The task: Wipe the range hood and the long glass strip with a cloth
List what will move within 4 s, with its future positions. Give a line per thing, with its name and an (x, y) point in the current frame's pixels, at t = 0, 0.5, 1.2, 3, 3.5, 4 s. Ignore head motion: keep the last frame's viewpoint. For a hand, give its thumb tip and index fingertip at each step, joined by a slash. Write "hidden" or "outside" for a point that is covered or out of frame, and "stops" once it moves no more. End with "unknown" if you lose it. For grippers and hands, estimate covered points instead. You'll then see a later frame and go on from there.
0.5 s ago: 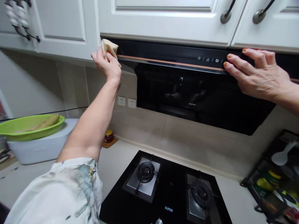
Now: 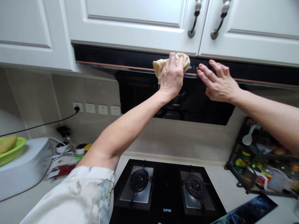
beige cleaning cloth: (171, 63) (212, 70) (274, 77) (187, 135) (211, 191) (249, 223)
left hand: (180, 67)/(183, 56) (223, 75)/(226, 67) (281, 87)/(285, 83) (182, 133)/(182, 130) (205, 190)/(204, 188) (234, 213)/(235, 218)
right hand: (206, 89)/(196, 71) (225, 113)/(214, 110) (274, 114)/(261, 112) (215, 138)/(213, 125) unknown

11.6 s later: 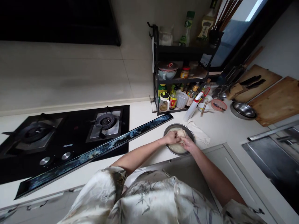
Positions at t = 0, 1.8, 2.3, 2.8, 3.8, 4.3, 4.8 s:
beige cleaning cloth: (180, 134) (179, 138) (178, 139) (178, 133) (150, 136) (169, 113) (159, 120)
left hand: (181, 137)/(180, 134) (184, 139)/(182, 139) (183, 140)/(181, 141) (179, 135)/(177, 130) (149, 143)/(146, 140) (105, 156)/(98, 144) (100, 158)/(96, 150)
right hand: (176, 138)/(178, 136) (177, 137)/(177, 136) (177, 136)/(177, 135) (178, 137)/(178, 131) (151, 129)/(153, 129) (167, 110)/(169, 111) unknown

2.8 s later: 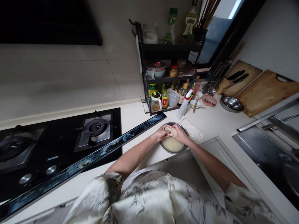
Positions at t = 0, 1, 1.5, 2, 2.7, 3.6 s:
beige cleaning cloth: (171, 131) (143, 138) (161, 113) (152, 120) (136, 133) hidden
long black glass strip: (90, 159) (90, 159) (91, 157) (91, 158) (81, 162) (95, 157)
left hand: (172, 133)/(171, 128) (143, 145)/(140, 142) (97, 163)/(88, 152) (92, 167)/(87, 158) (94, 165)/(91, 157) (90, 169)/(85, 161)
right hand: (172, 135)/(172, 129) (143, 130)/(146, 130) (159, 109)/(161, 110) unknown

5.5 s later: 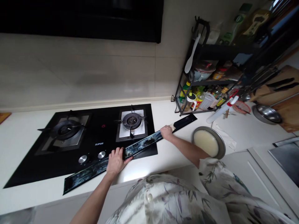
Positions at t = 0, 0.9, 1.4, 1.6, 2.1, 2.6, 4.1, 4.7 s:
beige cleaning cloth: (170, 128) (144, 143) (164, 132) (144, 143) (150, 139) (172, 127) (140, 142) (123, 152)
long black glass strip: (133, 149) (138, 147) (138, 147) (137, 148) (138, 148) (138, 147) (141, 146) (146, 144)
left hand: (130, 155)/(123, 148) (133, 154)/(127, 147) (134, 154)/(127, 147) (133, 154)/(127, 147) (134, 154)/(128, 147) (132, 155)/(125, 147) (136, 155)/(129, 147) (71, 186)/(73, 178)
right hand: (163, 132)/(162, 132) (138, 146)/(138, 145) (158, 136)/(159, 135) (137, 148)/(138, 146) (153, 138)/(152, 138) (180, 123)/(178, 122) (140, 149)/(141, 145) (126, 155)/(123, 151)

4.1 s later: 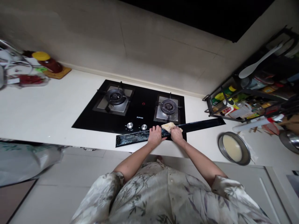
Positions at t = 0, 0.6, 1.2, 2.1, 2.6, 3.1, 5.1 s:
beige cleaning cloth: (170, 128) (156, 131) (126, 135) (129, 134) (124, 136) (127, 136) hidden
long black glass strip: (171, 131) (178, 130) (180, 130) (183, 133) (180, 134) (181, 134) (184, 135)
left hand: (165, 136)/(160, 129) (116, 143)/(116, 138) (123, 141)/(121, 134) (121, 142)/(122, 132) (122, 144)/(121, 133) (119, 136)/(121, 132) (128, 138)/(125, 130)
right hand: (169, 133)/(170, 130) (159, 134)/(154, 130) (130, 142)/(123, 144) (133, 137)/(129, 136) (126, 142)/(118, 138) (129, 140)/(124, 139) unknown

